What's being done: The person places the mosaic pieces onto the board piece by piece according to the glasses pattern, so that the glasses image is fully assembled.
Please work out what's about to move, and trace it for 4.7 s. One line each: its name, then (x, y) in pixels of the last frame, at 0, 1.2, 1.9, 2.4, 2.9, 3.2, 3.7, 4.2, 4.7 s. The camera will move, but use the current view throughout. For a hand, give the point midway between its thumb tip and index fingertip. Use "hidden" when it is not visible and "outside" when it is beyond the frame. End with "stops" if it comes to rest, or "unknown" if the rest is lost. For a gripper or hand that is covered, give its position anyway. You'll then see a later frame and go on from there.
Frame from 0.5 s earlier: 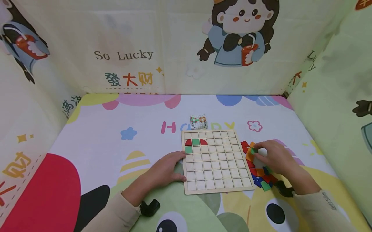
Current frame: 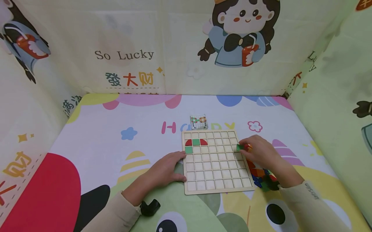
green square tile: (239, 148) (211, 148) (205, 149) stops
right hand: (241, 149) (211, 150) (205, 152) (204, 151) (204, 152) (203, 152) (203, 150) (217, 141) (241, 143)

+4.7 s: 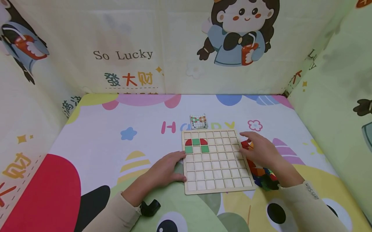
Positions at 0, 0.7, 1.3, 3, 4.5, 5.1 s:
red quarter-circle tile: (244, 144) (244, 144) (244, 144) (245, 139) (242, 135) (235, 137)
right hand: (241, 142) (264, 147) (259, 149) (245, 141) (241, 137) (233, 138)

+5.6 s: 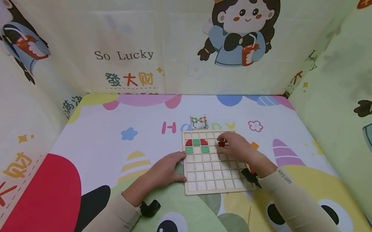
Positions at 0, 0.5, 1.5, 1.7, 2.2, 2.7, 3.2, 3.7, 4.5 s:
red quarter-circle tile: (221, 144) (210, 150) (206, 156) stops
right hand: (220, 146) (207, 153) (204, 158) (204, 158) (206, 155) (231, 146) (245, 148) stops

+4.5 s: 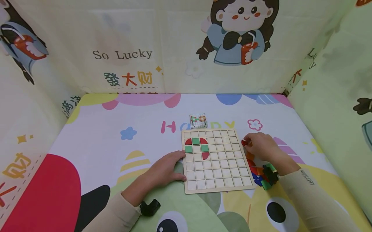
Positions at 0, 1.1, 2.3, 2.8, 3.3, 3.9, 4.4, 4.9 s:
red quarter-circle tile: (245, 142) (226, 148) (196, 156) (191, 156) stops
right hand: (245, 145) (228, 149) (195, 161) (190, 159) (190, 158) (189, 157) (200, 151) (229, 144)

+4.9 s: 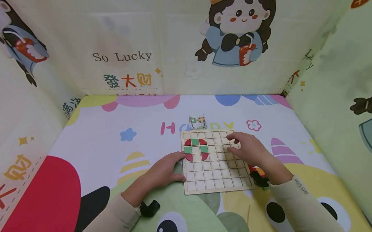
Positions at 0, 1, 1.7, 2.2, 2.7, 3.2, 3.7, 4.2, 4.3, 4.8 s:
green square tile: (269, 168) (269, 168) (268, 166) (267, 159) (262, 155) (261, 154) (252, 149) (230, 148) (226, 149) (208, 151)
right hand: (228, 145) (261, 157) (269, 164) (269, 161) (265, 159) (263, 157) (253, 152) (232, 151) (228, 151) (208, 154)

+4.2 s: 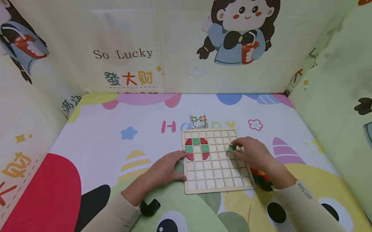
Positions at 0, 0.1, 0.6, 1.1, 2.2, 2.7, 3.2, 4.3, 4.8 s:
green square tile: (232, 148) (228, 148) (209, 151) (200, 153) (198, 156) stops
right hand: (234, 150) (230, 150) (209, 153) (199, 155) (196, 158) (196, 157) (197, 154) (244, 152) (263, 161)

